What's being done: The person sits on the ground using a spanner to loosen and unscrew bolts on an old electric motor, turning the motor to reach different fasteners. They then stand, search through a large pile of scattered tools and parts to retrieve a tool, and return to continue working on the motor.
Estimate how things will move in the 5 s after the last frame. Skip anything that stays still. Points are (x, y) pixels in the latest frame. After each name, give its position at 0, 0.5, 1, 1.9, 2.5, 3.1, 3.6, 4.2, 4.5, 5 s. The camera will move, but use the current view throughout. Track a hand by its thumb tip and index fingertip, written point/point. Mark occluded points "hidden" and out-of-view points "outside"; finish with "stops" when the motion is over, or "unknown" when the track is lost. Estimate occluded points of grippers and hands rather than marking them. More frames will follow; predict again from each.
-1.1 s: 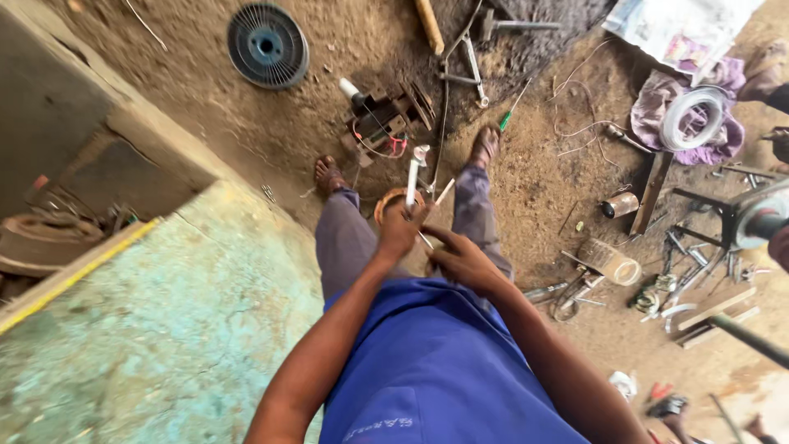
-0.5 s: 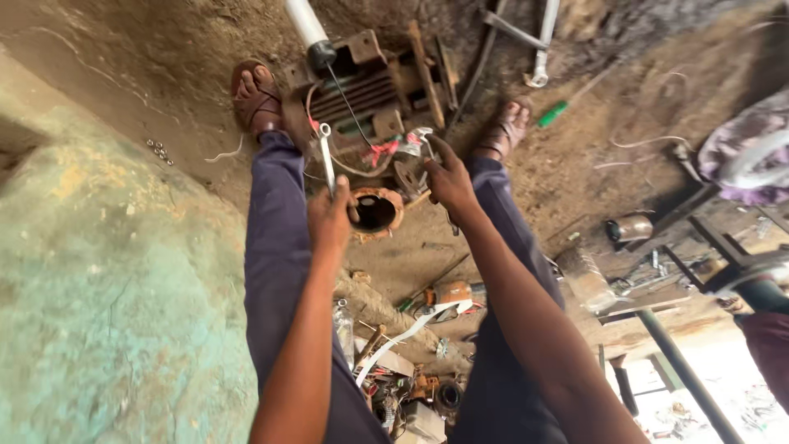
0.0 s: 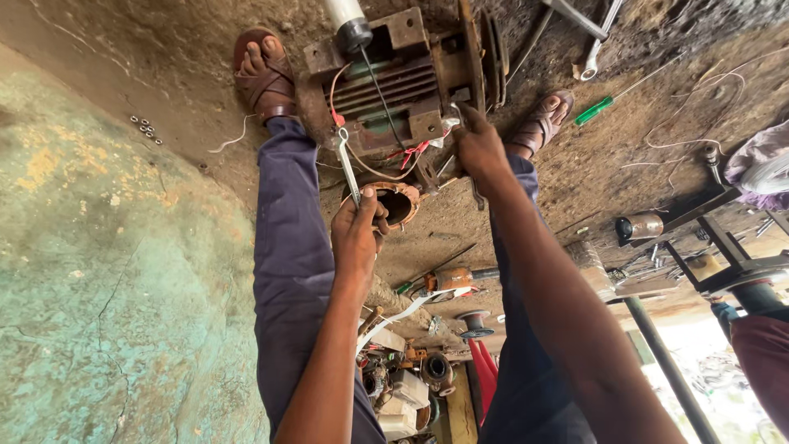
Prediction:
shiny silver ring spanner: (351, 180) (321, 154) (309, 113) (296, 102) (301, 98) (299, 93) (305, 91) stops
dull steel ring spanner: (469, 160) (482, 131) (489, 147) (477, 154) (476, 157) (476, 150) (490, 178) (477, 146) (487, 145) (466, 128)
left hand: (369, 188)/(379, 211) (334, 164)/(352, 176) (318, 117)/(334, 125) (303, 109)/(320, 116) (311, 100)/(334, 116) (303, 99)/(331, 110) (298, 103)/(331, 114) (301, 99)/(334, 114) stops
right hand: (457, 130)/(462, 106) (465, 110)/(455, 122) (466, 129)/(465, 102) (462, 135)/(466, 109) (456, 127)/(464, 104) (460, 128)/(463, 101) (480, 123)/(457, 100) (467, 113)/(474, 76) (479, 134)/(492, 103) (466, 121)/(468, 123)

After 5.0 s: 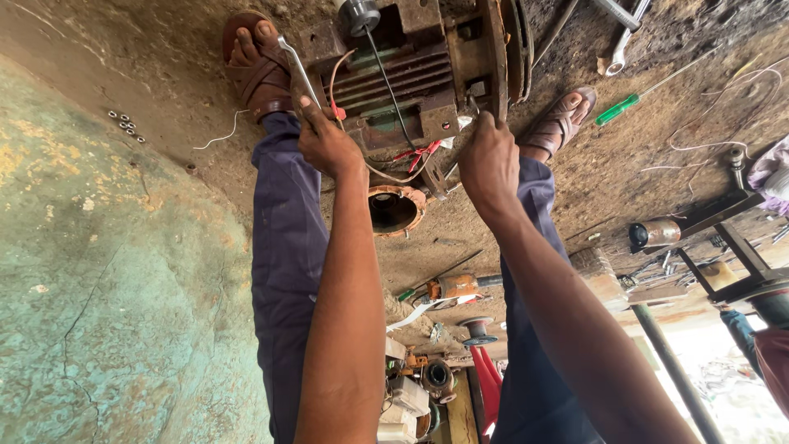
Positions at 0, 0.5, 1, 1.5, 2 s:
dull steel ring spanner: (481, 130) (485, 122) (476, 134) (467, 143) (517, 168)
left hand: (302, 98)/(340, 116) (303, 97)/(342, 116) (298, 98)/(338, 114) (297, 98)/(327, 108) (300, 86)/(323, 99)
right hand: (481, 122)/(482, 124) (480, 118)/(475, 126) (468, 137)/(470, 138) (451, 139)/(461, 138) (530, 152)/(515, 163)

